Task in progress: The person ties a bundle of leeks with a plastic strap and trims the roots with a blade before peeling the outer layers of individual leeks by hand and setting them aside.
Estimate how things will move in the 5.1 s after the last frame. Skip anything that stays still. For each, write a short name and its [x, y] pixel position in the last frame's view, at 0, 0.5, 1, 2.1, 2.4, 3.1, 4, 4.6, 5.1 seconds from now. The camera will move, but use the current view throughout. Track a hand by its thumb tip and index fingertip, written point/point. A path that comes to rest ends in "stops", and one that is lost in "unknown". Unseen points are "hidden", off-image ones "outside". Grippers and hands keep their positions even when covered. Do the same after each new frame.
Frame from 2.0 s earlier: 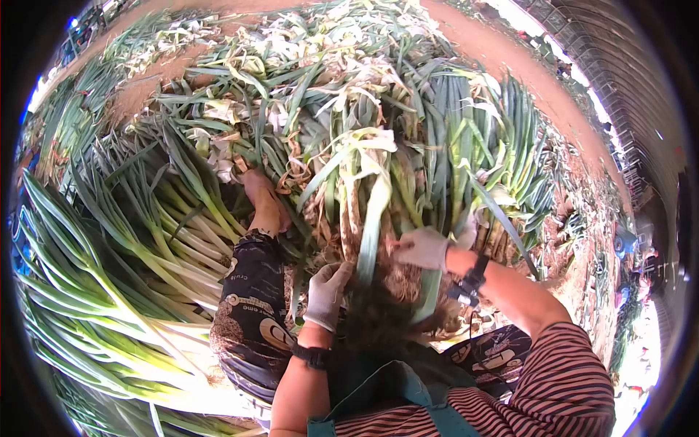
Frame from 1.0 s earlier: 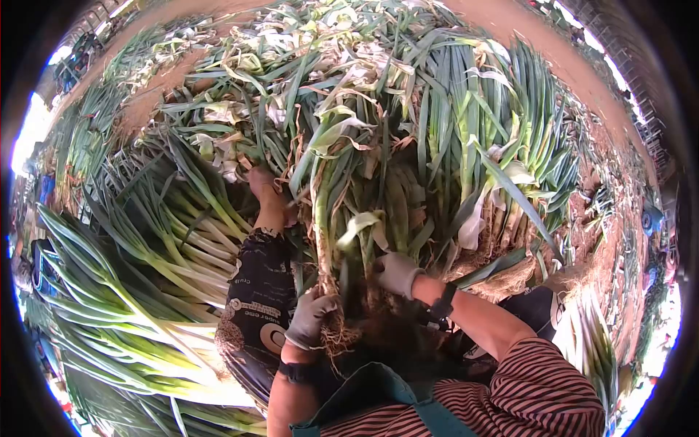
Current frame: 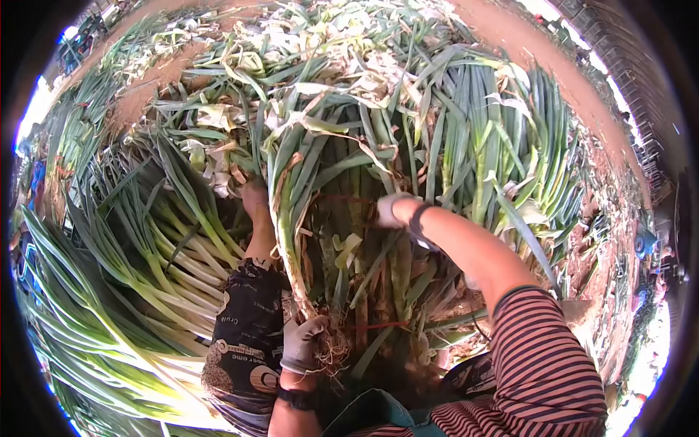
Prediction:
small bunch of unpeeled leeks: [286, 213] [286, 204] [291, 227] [304, 241] [307, 247] [308, 206] [355, 294] [332, 251] [362, 211]
large bundle of leeks: [360, 246] [358, 231] [357, 236] [384, 164] [376, 194] stops
red plastic straps: [374, 326] hidden hidden [368, 265] hidden hidden [409, 266] stops
left hand: [318, 320]/[322, 314] [336, 323]/[330, 317] [344, 331]/[337, 329] [344, 331]/[344, 321] [338, 325]/[339, 316] [352, 310]/[350, 299] [392, 361]/[399, 361] [338, 322]/[330, 314] [359, 255]/[357, 240]
right hand: [371, 227]/[379, 220] [353, 214]/[363, 208] [370, 265]/[382, 256] [488, 194]/[492, 170] [537, 252]/[536, 240] [353, 220]/[356, 213] [359, 313]/[363, 314] [609, 350]/[605, 342] [489, 400]/[488, 391]

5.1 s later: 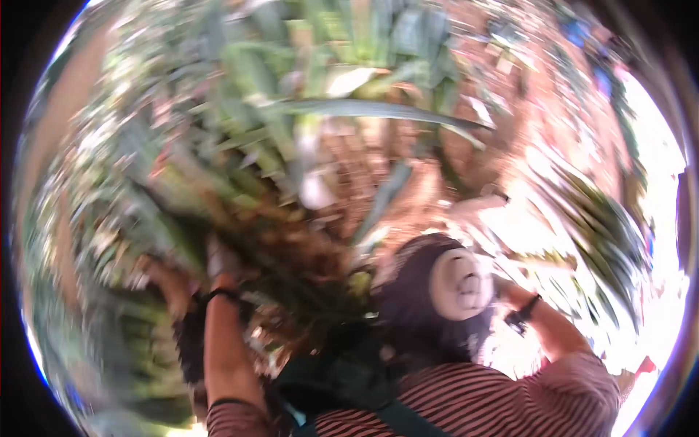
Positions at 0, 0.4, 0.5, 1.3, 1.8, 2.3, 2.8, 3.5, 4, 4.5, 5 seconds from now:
small bunch of unpeeled leeks: [191, 229] [198, 257] stops
long knife with wooden handle: hidden [471, 292] [471, 292] [403, 280] [325, 262] [311, 262] [319, 263] [262, 234] [225, 156] [219, 150] [231, 195]
red plastic straps: [238, 248] [238, 248] [238, 248] [238, 248] [237, 251] [232, 267] [235, 265] [171, 345] [141, 241] [186, 263] [135, 261]
left hand: [237, 250]/[230, 239] [226, 262]/[223, 256] [217, 261]/[214, 254] [231, 284]/[227, 278] [199, 275]/[206, 271] [202, 284]/[209, 284] [205, 285]/[213, 288] [117, 406]/[121, 399] [129, 197]/[122, 189] [173, 159]/[171, 163] [118, 262]/[121, 263]
right hand: [468, 295]/[464, 283] [468, 330]/[470, 330] [465, 327]/[466, 325] [489, 366]/[494, 369] [396, 271]/[401, 271] [354, 270]/[367, 266] [372, 270]/[383, 268] [322, 248]/[331, 244] [261, 180]/[276, 189] [239, 165]/[247, 174] [286, 204]/[297, 200]

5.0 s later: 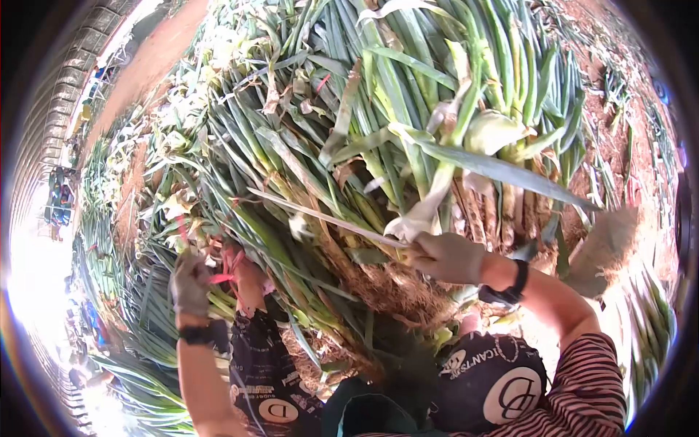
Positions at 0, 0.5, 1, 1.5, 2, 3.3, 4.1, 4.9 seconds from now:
bundle of leafy leeks: [399, 137] [399, 137] [399, 137] [382, 112] [361, 132] [351, 150] [234, 180] [234, 180]
bundle of leafy leeks: hidden hidden hidden hidden hidden [454, 147] [454, 147] [439, 145]
long knife with wooden handle: [349, 227] [494, 154] [441, 125] [446, 132] [470, 163] [337, 255] [544, 173] [533, 169]
red plastic straps: [218, 275] [215, 372] [315, 171] [319, 195] [308, 231] [260, 275] [381, 286] [355, 282]
left hand: [193, 259]/[197, 260] [110, 287]/[109, 277] [321, 72]/[325, 73] [331, 81]/[322, 87] [262, 174]/[273, 173] [296, 285]/[298, 266] [478, 230]/[470, 226] [475, 224]/[472, 226]
right hand: [414, 260]/[423, 254] [521, 276]/[514, 257] [475, 236]/[474, 220] [467, 228]/[470, 214] [489, 252]/[495, 232] [403, 333]/[385, 305] [529, 278]/[527, 268] [516, 281]/[516, 267]

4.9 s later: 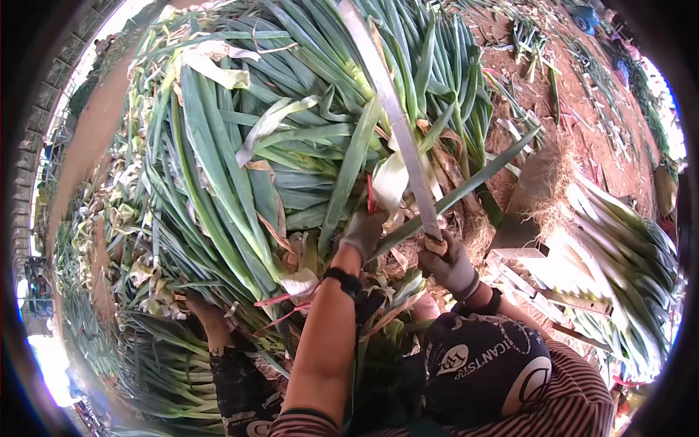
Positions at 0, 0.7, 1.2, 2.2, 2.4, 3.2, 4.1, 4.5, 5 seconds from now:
bundle of leafy leeks: [317, 158] [302, 197] [279, 211] [266, 213] stops
long knife with wooden handle: [406, 147] [382, 180] [365, 205] [275, 180] [279, 182] [303, 222] [469, 319] [504, 256] [463, 289]
red plastic straps: [289, 297] [270, 319] [236, 292] [233, 299] [246, 290] [209, 288] [179, 409] [388, 210] [373, 248]
left hand: [382, 215]/[382, 218] [361, 275]/[361, 265] [281, 247]/[276, 219] [194, 159]/[195, 156] [219, 150]/[214, 147] [171, 264]/[176, 265] [178, 423]/[179, 421] [384, 238]/[381, 244] [363, 258]/[355, 254]
right hand: [422, 255]/[422, 243] [428, 259]/[427, 243] [425, 275]/[426, 261] [314, 201]/[318, 219] [329, 207]/[338, 229] [365, 260]/[374, 252] [508, 362]/[504, 359] [525, 342]/[520, 337] [507, 335]/[506, 323]

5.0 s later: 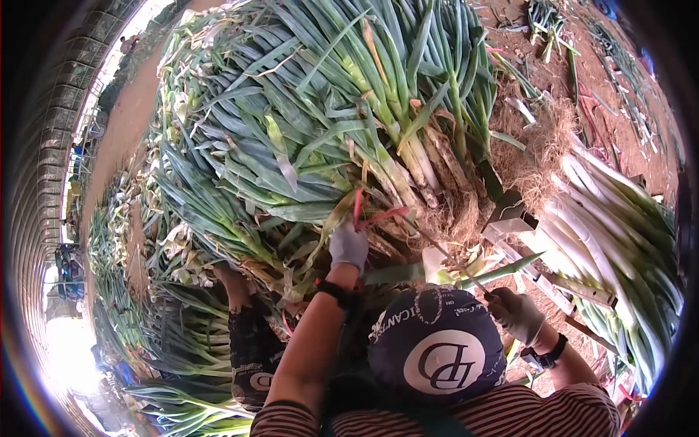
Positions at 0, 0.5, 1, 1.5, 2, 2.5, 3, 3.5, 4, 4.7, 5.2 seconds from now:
long knife with wooden handle: [448, 257] [422, 257] [410, 255] [413, 239] [509, 340] hidden hidden hidden hidden hidden hidden
red plastic straps: [369, 216] [353, 206] [356, 207] [353, 215] [312, 253] [222, 394] outside [199, 434] outside [225, 409] [293, 399]
left hand: [359, 225]/[354, 222] [360, 215]/[348, 216] [358, 218]/[349, 219] [360, 224]/[350, 222] [327, 251]/[327, 253] [179, 409]/[170, 392] outside [141, 423]/[145, 418] [224, 416]/[199, 397] [204, 402]/[218, 393] [279, 411]/[278, 408]
right hand: [490, 309]/[493, 298] [480, 307]/[481, 294] [452, 290]/[451, 285] [453, 280]/[449, 278] [518, 373]/[522, 364] [505, 361]/[515, 355] outside outside outside [297, 436]/[305, 426] [321, 398]/[322, 390]

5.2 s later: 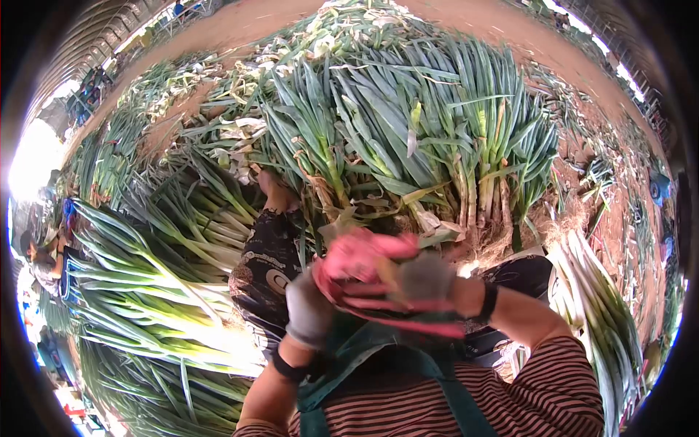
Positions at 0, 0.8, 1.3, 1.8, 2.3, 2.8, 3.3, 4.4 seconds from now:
red plastic straps: [366, 273] [436, 270] [453, 259] [465, 221] [469, 210] [565, 227] hidden hidden
left hand: [344, 279]/[343, 277] [376, 307]/[376, 298] [448, 243]/[448, 235] [461, 225]/[456, 220] [455, 248]/[453, 238] [320, 167]/[328, 175] [266, 187]/[274, 187] [240, 208]/[248, 205]
right hand: [394, 283]/[396, 277] [396, 312]/[401, 305] [460, 276]/[455, 265] [476, 228]/[470, 225] [476, 216]/[469, 211] [569, 257]/[559, 262] [547, 339]/[549, 348] [335, 229]/[342, 225]

